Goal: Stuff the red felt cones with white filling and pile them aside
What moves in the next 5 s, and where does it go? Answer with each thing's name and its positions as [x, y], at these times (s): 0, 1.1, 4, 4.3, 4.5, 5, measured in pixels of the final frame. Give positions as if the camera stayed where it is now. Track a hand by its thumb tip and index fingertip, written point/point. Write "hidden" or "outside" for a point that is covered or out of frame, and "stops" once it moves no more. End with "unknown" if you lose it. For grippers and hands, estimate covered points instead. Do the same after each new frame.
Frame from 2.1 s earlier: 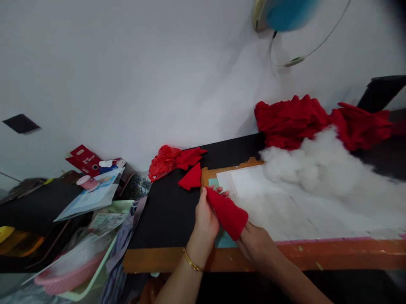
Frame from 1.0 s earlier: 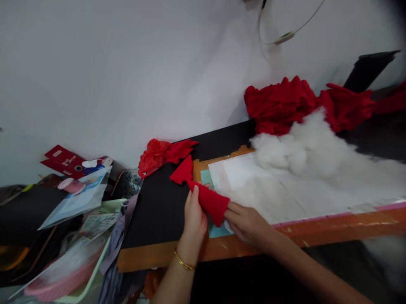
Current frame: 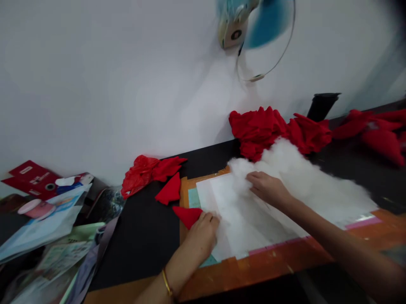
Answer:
tuft of white filling: hidden hidden [235, 213] [230, 212] [225, 210] [224, 208]
left hand: [212, 233]/[221, 225] [219, 209]/[219, 194] [222, 213]/[226, 204] [223, 224]/[226, 199] [211, 207]/[211, 192] [209, 204]/[214, 203]
right hand: [254, 186]/[248, 184] [257, 196]/[248, 189] unknown

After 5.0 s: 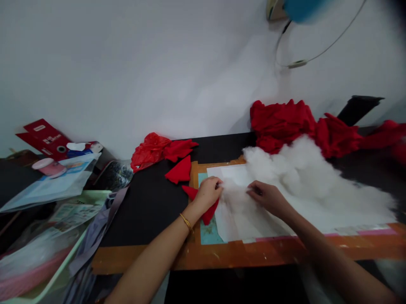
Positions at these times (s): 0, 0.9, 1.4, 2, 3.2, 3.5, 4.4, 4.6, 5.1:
red felt cone: [194, 195] [194, 195] [194, 195] [194, 195] [194, 195] [194, 195] [206, 196] [214, 190] [232, 192]
tuft of white filling: [235, 194] [240, 195] [236, 195] [238, 198] [238, 197] [242, 197] [233, 194] [225, 199] hidden
left hand: [220, 188]/[225, 187] [225, 192]/[228, 192] [222, 194]/[225, 194] [225, 197]/[227, 201] [227, 206]/[230, 185] [230, 202]/[236, 185] [208, 201]/[211, 200] [216, 195]/[219, 192] [226, 204]/[216, 188]
right hand: [247, 192]/[248, 193] [255, 190]/[251, 188] [251, 195]/[249, 196] [252, 195]/[252, 196] [255, 203]/[254, 198] [251, 204]/[252, 187] [239, 188]/[239, 201] [226, 201]/[224, 209] [237, 195]/[231, 199]

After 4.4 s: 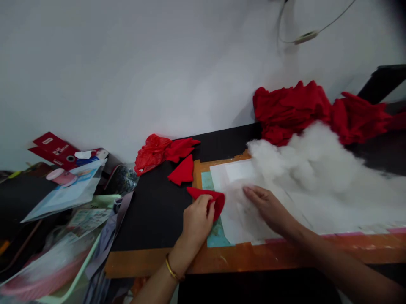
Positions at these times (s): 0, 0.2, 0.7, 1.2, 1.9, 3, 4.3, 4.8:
red felt cone: [209, 198] [216, 193] [235, 195] [218, 204] [227, 214] [221, 207] [211, 204] [211, 204]
tuft of white filling: [237, 195] [229, 201] hidden hidden hidden hidden [216, 204] [219, 210]
left hand: [212, 203]/[215, 201] [219, 197]/[222, 194] [229, 208]/[217, 192] [224, 195]/[212, 187] [215, 197]/[211, 191] [208, 195]/[214, 191] [204, 192]/[213, 192] [207, 195]/[218, 194]
right hand: [243, 188]/[244, 202] [229, 204]/[228, 211] [241, 198]/[234, 201] [228, 214]/[221, 200] [224, 218]/[219, 217] [229, 223]/[218, 207] [233, 213]/[229, 203] [228, 210]/[223, 212]

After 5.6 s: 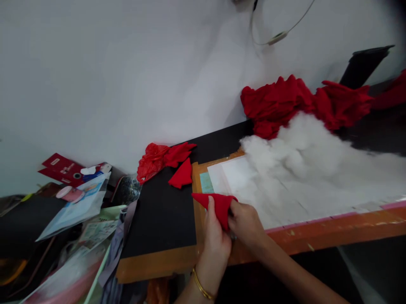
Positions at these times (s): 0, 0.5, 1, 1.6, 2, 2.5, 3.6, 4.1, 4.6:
red felt cone: [219, 205] [211, 203] [212, 206] [222, 200] [224, 199] [227, 207] [226, 201] [223, 204] [223, 203]
tuft of white filling: [219, 208] [221, 208] [220, 211] hidden hidden hidden [230, 209] [230, 216] [230, 224]
left hand: [212, 197]/[221, 196] [205, 195]/[216, 195] [208, 197]/[219, 196] [226, 199]/[229, 195] [229, 204]/[226, 197] [238, 215]/[237, 208] [218, 207]/[216, 199] [217, 218]/[223, 211] [224, 222]/[228, 212]
right hand: [230, 211]/[226, 212] [231, 214]/[225, 212] [230, 215]/[221, 210] [236, 201]/[235, 205] [237, 213]/[230, 210] [239, 213]/[238, 218] [236, 203]/[232, 202] [243, 218]/[235, 216] [243, 213]/[233, 205]

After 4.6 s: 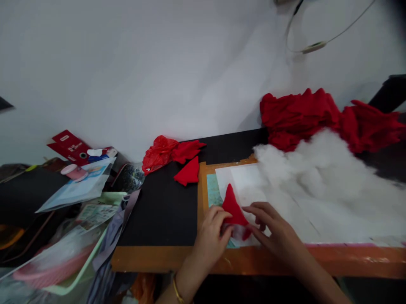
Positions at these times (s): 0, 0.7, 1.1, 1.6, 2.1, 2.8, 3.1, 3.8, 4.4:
left hand: [231, 228]/[237, 219] [228, 226]/[237, 214] [205, 211]/[211, 208] [219, 225]/[226, 221] [222, 224]/[230, 217] [223, 218]/[229, 203] [221, 216]/[223, 206] [221, 217]/[221, 210] [224, 219]/[231, 218]
right hand: [253, 223]/[243, 212] [250, 228]/[240, 215] [261, 226]/[259, 219] [255, 227]/[248, 222] [245, 224]/[243, 223] [238, 216]/[233, 212] [240, 220]/[233, 212] [244, 217]/[232, 215] [245, 223]/[236, 224]

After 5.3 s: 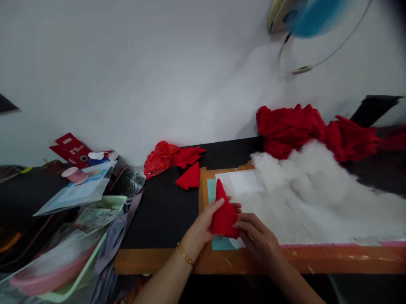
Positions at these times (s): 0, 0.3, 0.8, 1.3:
red felt cone: [224, 215] [228, 215] [231, 215] [237, 223]
left hand: [224, 200]/[232, 199] [230, 205]/[234, 201] [230, 201]/[231, 200] [245, 218]/[239, 208]
right hand: [242, 226]/[233, 227] [251, 232]/[242, 224] [243, 243]/[229, 232] [237, 238]/[228, 219]

